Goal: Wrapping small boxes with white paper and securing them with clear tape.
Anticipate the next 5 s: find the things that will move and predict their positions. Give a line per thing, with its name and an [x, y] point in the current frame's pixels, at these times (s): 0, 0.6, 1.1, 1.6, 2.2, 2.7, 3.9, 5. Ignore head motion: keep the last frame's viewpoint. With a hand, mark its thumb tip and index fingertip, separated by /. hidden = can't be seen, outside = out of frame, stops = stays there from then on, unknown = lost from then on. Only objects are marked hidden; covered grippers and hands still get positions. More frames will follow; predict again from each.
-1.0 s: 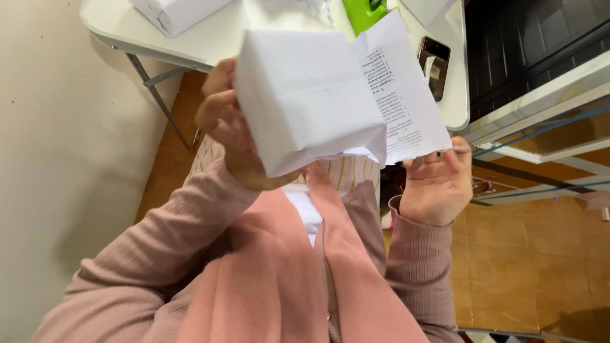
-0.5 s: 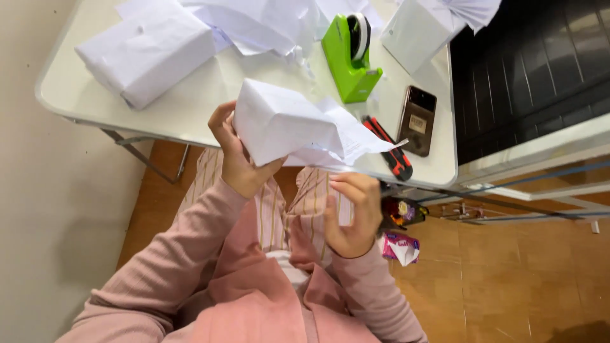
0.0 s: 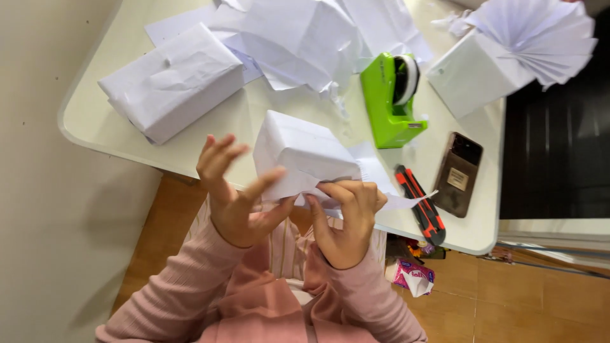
small box partly wrapped in printed white paper: [305, 157] [305, 163] [300, 162] [296, 162] [290, 150] [317, 174] [303, 162] [292, 159]
left hand: [298, 193]/[280, 171] [283, 180]/[290, 189] [263, 187]/[254, 193] [286, 216]/[242, 129] [256, 151]/[257, 121] [274, 163]/[303, 165] [268, 174]/[272, 141] [262, 163]/[264, 137]
right hand: [309, 195]/[318, 186] [322, 187]/[319, 188] [321, 189]/[317, 190] [308, 228]/[299, 230] [387, 205]/[435, 180] [368, 187]/[369, 175] [330, 210]/[339, 198] [326, 213]/[329, 217]

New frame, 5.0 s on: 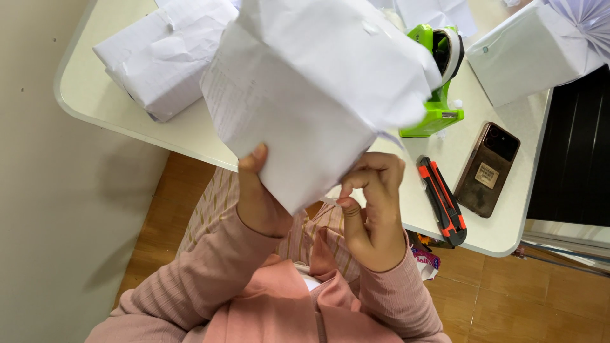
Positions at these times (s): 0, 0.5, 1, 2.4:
small box partly wrapped in printed white paper: [305, 133] [297, 129] [261, 109] [287, 121]
small piece of clear tape: [333, 199] [352, 199] [394, 171] hidden
left hand: [272, 137]/[275, 108] [245, 128]/[263, 105] [209, 111]/[225, 88] [248, 122]/[259, 101]
right hand: [341, 194]/[344, 197] [357, 196]/[357, 199] [403, 179]/[404, 182] [314, 180]/[326, 156]

